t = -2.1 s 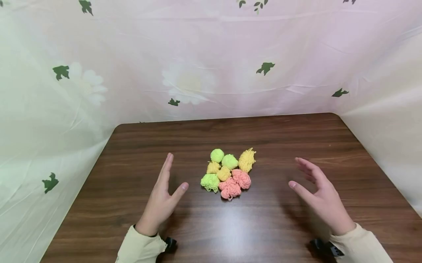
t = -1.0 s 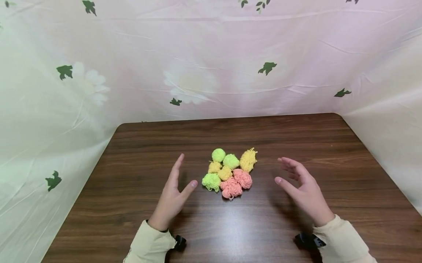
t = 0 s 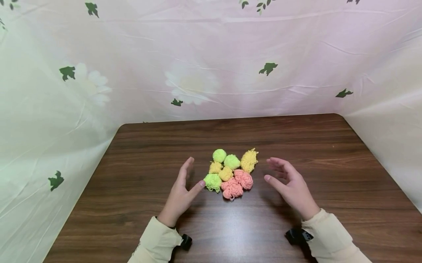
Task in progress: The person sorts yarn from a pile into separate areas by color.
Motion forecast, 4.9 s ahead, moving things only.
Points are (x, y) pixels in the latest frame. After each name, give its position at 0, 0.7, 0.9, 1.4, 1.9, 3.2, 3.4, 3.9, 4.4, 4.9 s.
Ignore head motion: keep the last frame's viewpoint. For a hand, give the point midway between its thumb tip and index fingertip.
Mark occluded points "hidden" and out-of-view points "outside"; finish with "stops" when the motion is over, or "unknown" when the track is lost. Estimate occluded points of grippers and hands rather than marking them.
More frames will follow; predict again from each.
left hand: (200, 170) (208, 173) (210, 175) (213, 178) (213, 180) (217, 182) stops
right hand: (272, 169) (263, 167) (261, 166) (256, 164) (250, 163) (238, 160) (237, 159) (234, 158) (233, 159) (232, 161)

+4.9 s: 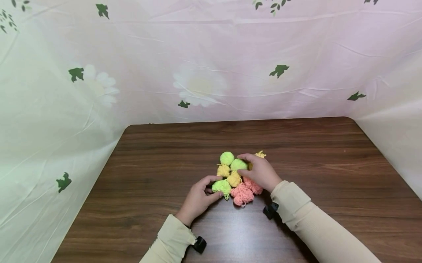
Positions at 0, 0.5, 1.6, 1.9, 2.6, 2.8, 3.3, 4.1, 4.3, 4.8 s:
lime green yarn ball, slightly oval: (239, 166) (239, 167) (239, 166) (239, 164) (244, 161) (246, 161) (256, 159) (269, 159) (273, 159) (279, 158)
right hand: (241, 165) (239, 167) (241, 164) (241, 164) (247, 161) (249, 161) (260, 159) (275, 159) (278, 159) (284, 158)

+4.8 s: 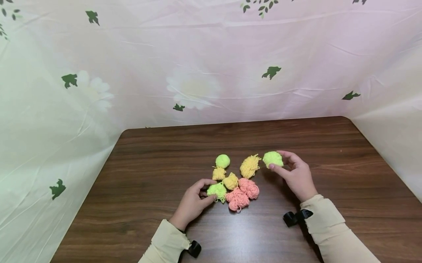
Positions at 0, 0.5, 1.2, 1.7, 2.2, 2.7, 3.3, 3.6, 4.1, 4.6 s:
lime green yarn ball, slightly oval: (273, 160) (279, 158) (287, 156) (293, 155) (297, 154) (303, 155) (301, 161) stops
right hand: (278, 160) (285, 158) (293, 156) (300, 154) (304, 154) (311, 154) stops

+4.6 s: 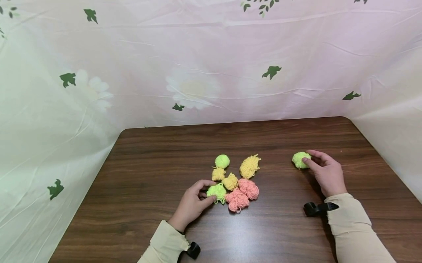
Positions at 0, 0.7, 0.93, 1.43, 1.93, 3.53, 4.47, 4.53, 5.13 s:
right hand: (311, 156) (310, 156) (310, 156) (310, 153) (308, 149) (288, 153) (277, 159) (276, 159) (264, 162)

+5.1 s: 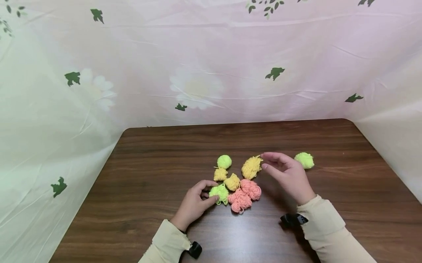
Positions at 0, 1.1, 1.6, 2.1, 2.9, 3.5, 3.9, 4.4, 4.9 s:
right hand: (267, 162) (250, 163) (247, 159) (241, 158) (236, 155) (229, 157) (228, 159) (226, 161) (226, 163)

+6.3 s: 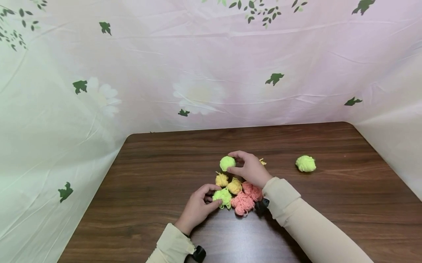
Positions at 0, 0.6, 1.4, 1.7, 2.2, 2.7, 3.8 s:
round lime green yarn ball: (228, 164) (232, 164) (240, 169) (244, 171) (249, 170) (263, 163) (285, 157)
right hand: (231, 163) (236, 164) (244, 170) (249, 172) (255, 171) (269, 164) (289, 156)

